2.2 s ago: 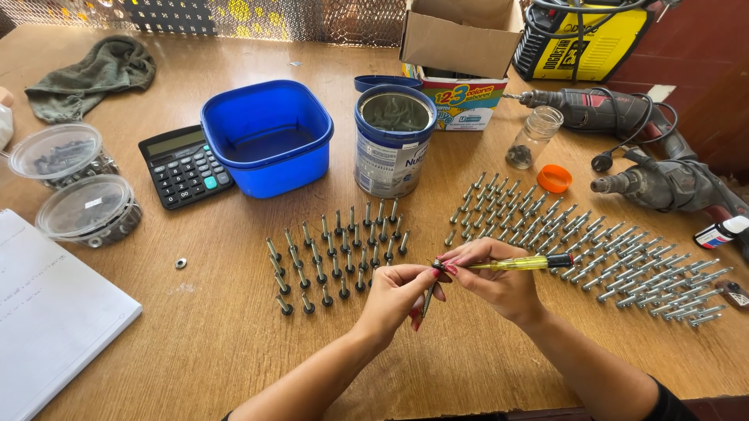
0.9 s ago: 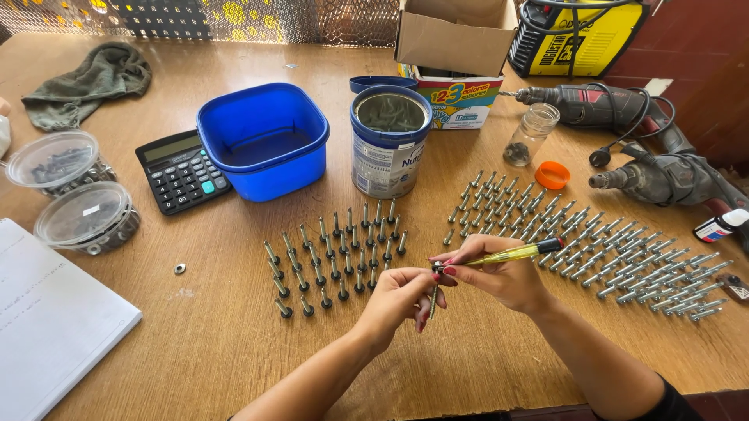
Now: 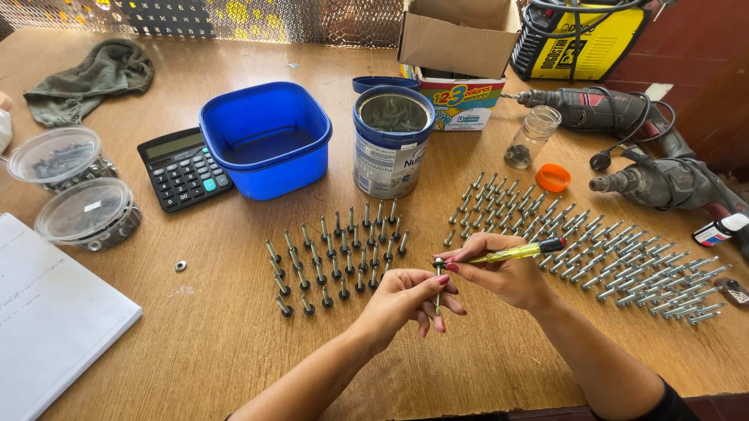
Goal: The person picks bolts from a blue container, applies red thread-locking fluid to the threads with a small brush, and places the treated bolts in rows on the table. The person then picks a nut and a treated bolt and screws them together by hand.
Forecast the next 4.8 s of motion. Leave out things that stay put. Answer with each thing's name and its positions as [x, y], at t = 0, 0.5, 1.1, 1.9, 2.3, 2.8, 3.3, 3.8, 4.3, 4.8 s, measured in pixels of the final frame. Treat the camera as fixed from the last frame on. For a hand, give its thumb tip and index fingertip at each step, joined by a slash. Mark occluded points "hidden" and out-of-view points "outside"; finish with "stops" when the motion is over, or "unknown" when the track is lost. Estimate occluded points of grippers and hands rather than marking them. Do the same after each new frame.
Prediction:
yellow-handled screwdriver: [508, 254] [506, 260] [509, 257] [504, 264] [509, 257] [504, 258] [507, 257] [512, 254] [501, 272] [510, 261]
left hand: [445, 278]/[456, 296] [454, 290]/[448, 290] [452, 287]/[458, 296] [450, 288]/[446, 289] [449, 282]/[455, 292] [454, 294]/[449, 293] [451, 290]/[450, 293] [449, 285]/[459, 288] [450, 288]/[445, 287] [448, 282]/[455, 287]

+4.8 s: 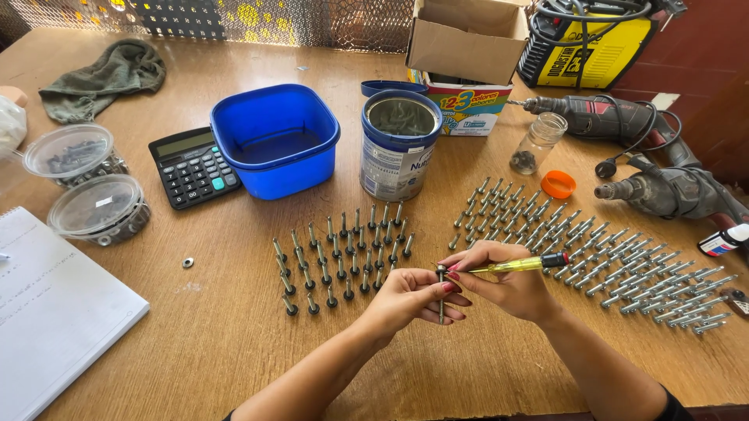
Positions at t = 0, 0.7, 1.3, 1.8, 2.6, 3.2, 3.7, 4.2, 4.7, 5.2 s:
yellow-handled screwdriver: [515, 265] [517, 261] [514, 261] [519, 254] [521, 254] [518, 263] [542, 257] [531, 254] [534, 267] [533, 264]
metal bolt with black washer: [441, 294] [444, 293] [445, 294] [450, 290] [436, 268] [436, 272] [447, 280] stops
left hand: [453, 285]/[460, 291] [451, 283]/[463, 292] [455, 288]/[459, 292] [453, 283]/[466, 292] [450, 282]/[444, 266] [449, 282]/[445, 271] [449, 285]/[443, 278] stops
right hand: [454, 279]/[459, 273] [461, 276]/[458, 269] [453, 280]/[456, 273] [464, 273]/[464, 267] [480, 277]/[483, 273] [473, 297]/[476, 292] [498, 275]/[498, 264] [488, 272]/[480, 265] [479, 276]/[472, 265] [476, 277]/[470, 269]

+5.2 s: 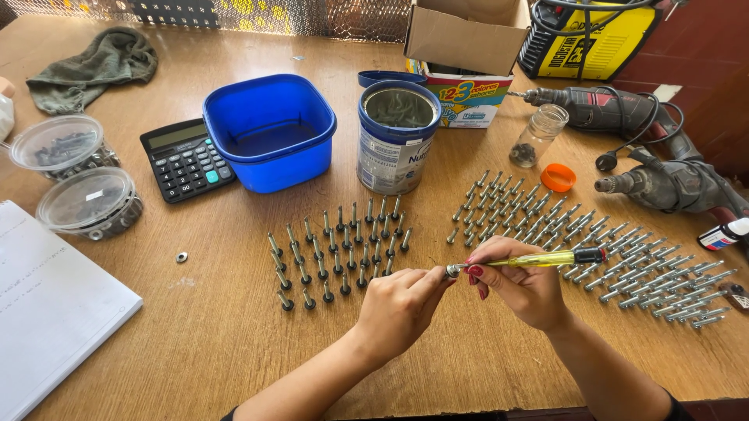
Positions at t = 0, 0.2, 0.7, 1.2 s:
yellow-handled screwdriver: [535, 260] [535, 256] [527, 247] [523, 241]
left hand: [451, 284]/[445, 273] [451, 284]/[446, 272] [445, 286]/[447, 277] [453, 292]/[458, 300]

